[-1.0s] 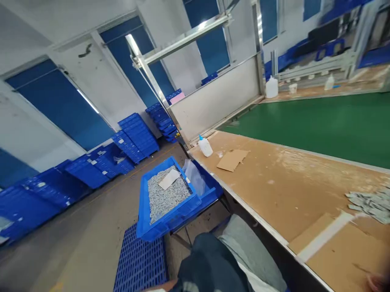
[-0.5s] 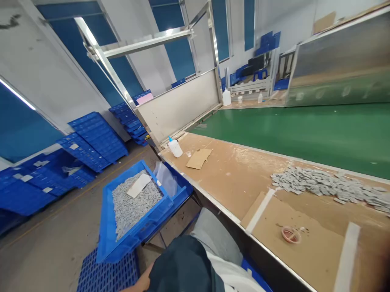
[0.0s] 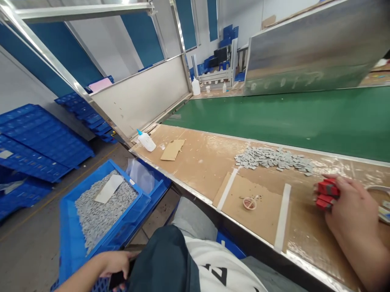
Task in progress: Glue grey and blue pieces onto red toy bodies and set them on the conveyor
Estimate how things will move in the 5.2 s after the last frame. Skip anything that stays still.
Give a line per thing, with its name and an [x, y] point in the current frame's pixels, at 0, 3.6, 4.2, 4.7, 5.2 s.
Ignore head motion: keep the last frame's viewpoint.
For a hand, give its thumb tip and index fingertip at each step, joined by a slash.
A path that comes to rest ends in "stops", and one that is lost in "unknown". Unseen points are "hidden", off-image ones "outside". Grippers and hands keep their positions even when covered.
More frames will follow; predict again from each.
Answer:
red toy body: [327, 195] [298, 182] [260, 155] [255, 159] [257, 166]
thin wooden glue stick: [247, 200] [247, 200] [247, 200] [256, 198] [253, 198]
right hand: [328, 178]/[324, 178] [285, 182]/[293, 178] [256, 166]/[257, 154] [252, 192]/[271, 202] [260, 199]/[268, 202]

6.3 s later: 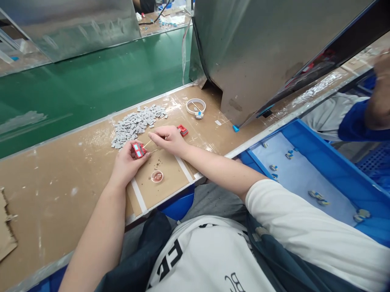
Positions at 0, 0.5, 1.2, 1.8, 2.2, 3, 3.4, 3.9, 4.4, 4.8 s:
red toy body: [138, 150] [139, 151] [138, 150] [127, 145] [126, 147] [132, 149] [132, 149] [131, 149] [130, 151] [133, 154]
thin wooden glue stick: [147, 144] [145, 145] [148, 147] [156, 173] stops
left hand: [152, 155]/[142, 146] [152, 155]/[143, 147] [153, 154]/[143, 146] [141, 146]/[132, 138] [140, 147]/[132, 140] [144, 151]/[137, 142] [145, 151]/[138, 143] [142, 151]/[136, 143] stops
right hand: [147, 133]/[164, 141] [145, 137]/[161, 142] [147, 137]/[163, 143] [153, 128]/[154, 130] [153, 125]/[152, 127] [138, 144]/[137, 142] [137, 145]/[136, 147] [136, 146]/[136, 147] [134, 148]/[135, 149] [136, 150]/[137, 149]

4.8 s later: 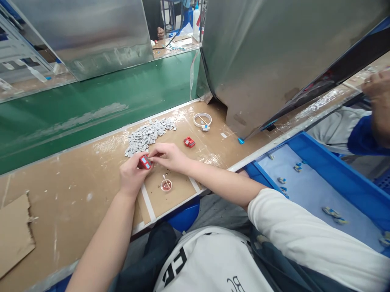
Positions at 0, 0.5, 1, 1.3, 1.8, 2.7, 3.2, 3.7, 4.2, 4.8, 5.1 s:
red toy body: [145, 163] [143, 163] [144, 165] [142, 161] [145, 160] [144, 161] [137, 157] [142, 159] [147, 160] stops
thin wooden glue stick: [165, 181] [165, 181] [165, 181] [165, 181] [165, 181] [165, 181] [165, 181] [166, 183] [154, 152] [150, 154] [154, 152]
left hand: [152, 161]/[147, 154] [151, 163]/[145, 154] [150, 164]/[145, 156] [151, 162]/[144, 153] [152, 163]/[146, 155] [147, 163]/[145, 155] [149, 158]/[140, 150] [156, 161]/[142, 153] [159, 163]/[148, 155] stops
right hand: [148, 159]/[149, 158] [148, 161]/[151, 163] [147, 164]/[154, 167] [147, 161]/[153, 165] [147, 162]/[152, 165] [147, 162]/[154, 165] [161, 182]/[173, 173] [155, 184]/[174, 176] [151, 147]/[168, 152] [149, 153]/[165, 155] [153, 151]/[169, 154]

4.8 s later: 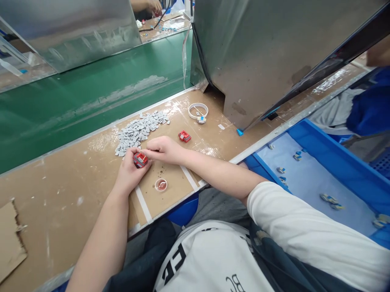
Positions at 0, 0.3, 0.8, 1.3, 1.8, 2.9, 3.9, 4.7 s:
red toy body: [141, 160] [140, 158] [142, 156] [143, 158] [144, 160] [143, 161] [137, 155] [132, 155]
thin wooden glue stick: [141, 152] [144, 150] [160, 182] [150, 155] [146, 153] [149, 154] [160, 182] [159, 182]
left hand: [152, 161]/[141, 154] [153, 161]/[143, 152] [154, 164]/[144, 150] [156, 165]/[142, 154] [157, 165]/[143, 156] [157, 165]/[143, 156] [150, 160]/[137, 147] [146, 156]/[137, 147]
right hand: [140, 151]/[158, 153] [143, 150]/[161, 152] [158, 181]/[168, 175] [146, 146]/[163, 149] [143, 144]/[163, 147] [147, 147]/[163, 150] [151, 187]/[170, 175] [199, 125]/[198, 121]

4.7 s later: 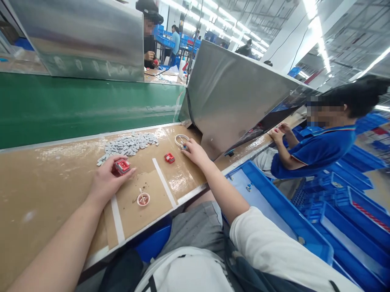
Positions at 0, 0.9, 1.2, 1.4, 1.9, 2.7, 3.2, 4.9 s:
red toy body: [122, 166] [126, 160] [132, 160] [127, 160] [125, 168] [126, 168] [135, 161] [139, 186]
blue, yellow and grey toy piece: [184, 147] [145, 147] [146, 145] [145, 145] [139, 157] [135, 162] [137, 152] [141, 174]
left hand: [136, 168]/[128, 159] [139, 164]/[129, 157] [142, 164]/[135, 157] [133, 162]/[135, 158] [119, 154]/[128, 172] [119, 154]/[129, 169] [138, 164]/[126, 162] [145, 186]/[131, 188]
right hand: [183, 151]/[183, 147] [145, 147]/[138, 148] [149, 142]/[140, 148] [146, 147]/[140, 145] [135, 162]/[130, 157] [133, 167]/[127, 162] [132, 167]/[127, 150] [133, 196]/[148, 181]

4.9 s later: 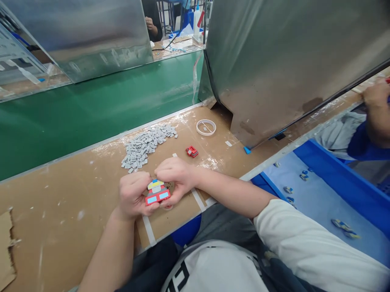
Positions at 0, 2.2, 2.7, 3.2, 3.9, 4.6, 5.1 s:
red toy body: [157, 195] hidden hidden [156, 170] [163, 196] [173, 177] [161, 192]
blue, yellow and grey toy piece: [155, 184] hidden hidden [151, 166] [161, 184] [168, 171] [158, 181]

